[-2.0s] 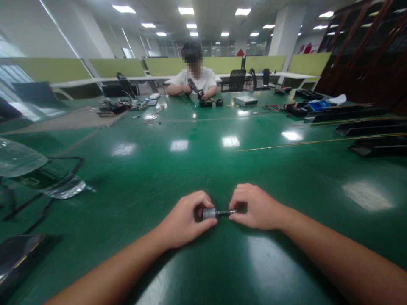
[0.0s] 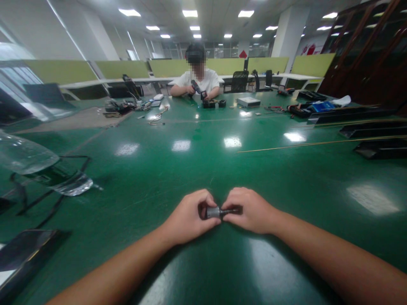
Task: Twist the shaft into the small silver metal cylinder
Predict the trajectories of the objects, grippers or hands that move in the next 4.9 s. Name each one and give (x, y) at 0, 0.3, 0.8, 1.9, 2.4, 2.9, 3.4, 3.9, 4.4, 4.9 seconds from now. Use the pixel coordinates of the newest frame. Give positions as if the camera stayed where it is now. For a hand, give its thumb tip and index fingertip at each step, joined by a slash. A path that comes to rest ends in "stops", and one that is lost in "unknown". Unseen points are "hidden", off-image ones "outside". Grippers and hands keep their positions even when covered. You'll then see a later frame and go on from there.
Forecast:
small dark metal ring nut: (222, 213) (222, 212) (221, 212) (222, 211) (221, 210) (222, 210) (227, 209) (235, 208) (243, 207) (222, 208)
right hand: (225, 219)/(223, 213) (224, 218)/(223, 213) (224, 218)/(222, 213) (224, 217)/(222, 213) (223, 216)/(222, 213) (226, 216)/(225, 212) (231, 215)/(229, 211) (238, 213)/(237, 210) (246, 211)/(244, 210) (222, 214)/(222, 210)

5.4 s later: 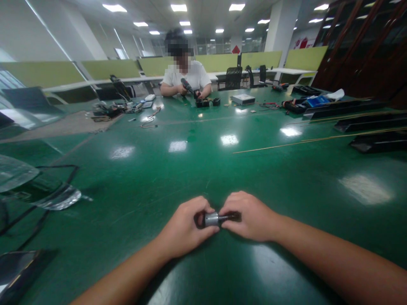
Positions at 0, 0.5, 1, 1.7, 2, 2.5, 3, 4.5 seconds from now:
small dark metal ring nut: (220, 219) (225, 218) (232, 217) (241, 213) (234, 215) (220, 217) (220, 219) (238, 215)
right hand: (224, 225)/(220, 220) (228, 223)/(225, 220) (236, 222)/(235, 220) (246, 218)/(243, 216) (236, 222)/(233, 219) (222, 223)/(221, 219) (224, 224)/(221, 220) (240, 220)/(238, 217)

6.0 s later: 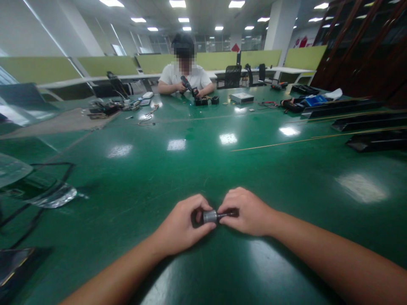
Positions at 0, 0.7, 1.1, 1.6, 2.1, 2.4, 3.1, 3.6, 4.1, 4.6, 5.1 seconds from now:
small dark metal ring nut: (218, 216) (229, 214) (236, 212) (241, 209) (229, 213) (215, 213) (217, 214) (222, 214) (226, 215) (238, 209) (220, 211)
right hand: (222, 222)/(219, 218) (231, 220)/(230, 216) (240, 217)/(237, 214) (245, 214)/(241, 212) (229, 219)/(228, 216) (216, 220)/(214, 214) (221, 220)/(218, 216) (226, 220)/(222, 217) (230, 222)/(229, 217) (241, 214)/(239, 211) (224, 218)/(224, 215)

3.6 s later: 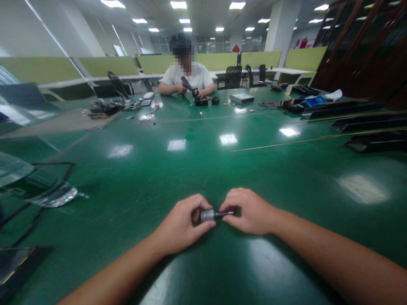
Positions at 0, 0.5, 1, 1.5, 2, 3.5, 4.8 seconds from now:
small dark metal ring nut: (221, 213) (226, 215) (238, 209) (220, 211) (217, 215) (229, 215) (216, 214)
right hand: (226, 220)/(222, 217) (229, 222)/(228, 217) (241, 214)/(239, 211) (223, 218)/(224, 215) (221, 222)/(218, 216) (233, 221)/(233, 219) (217, 220)/(216, 217)

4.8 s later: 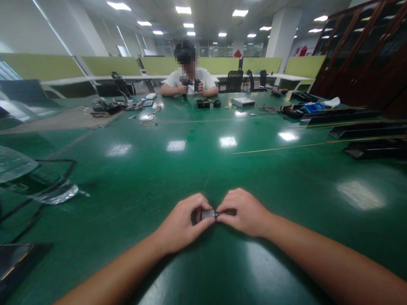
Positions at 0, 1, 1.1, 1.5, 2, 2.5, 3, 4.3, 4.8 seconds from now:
small dark metal ring nut: (216, 215) (224, 217) (225, 216) (232, 215) (240, 212) (217, 213) (218, 217) (230, 214) (239, 210)
right hand: (217, 221)/(217, 218) (226, 222)/(225, 219) (227, 222)/(226, 218) (235, 221)/(233, 218) (243, 220)/(241, 215) (217, 220)/(216, 216) (221, 225)/(218, 217) (234, 218)/(232, 216) (242, 214)/(240, 212)

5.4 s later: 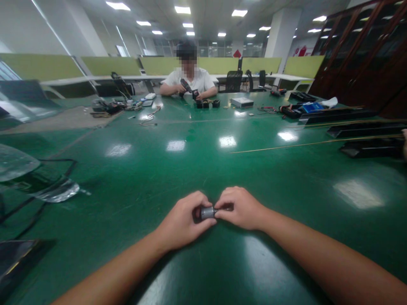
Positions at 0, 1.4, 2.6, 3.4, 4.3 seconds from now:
small dark metal ring nut: (215, 211) (220, 211) (234, 210) (216, 212) (215, 212)
right hand: (216, 216)/(216, 213) (223, 218)/(221, 214) (238, 214)/(235, 212) (220, 218)/(218, 215) (219, 217)/(215, 214)

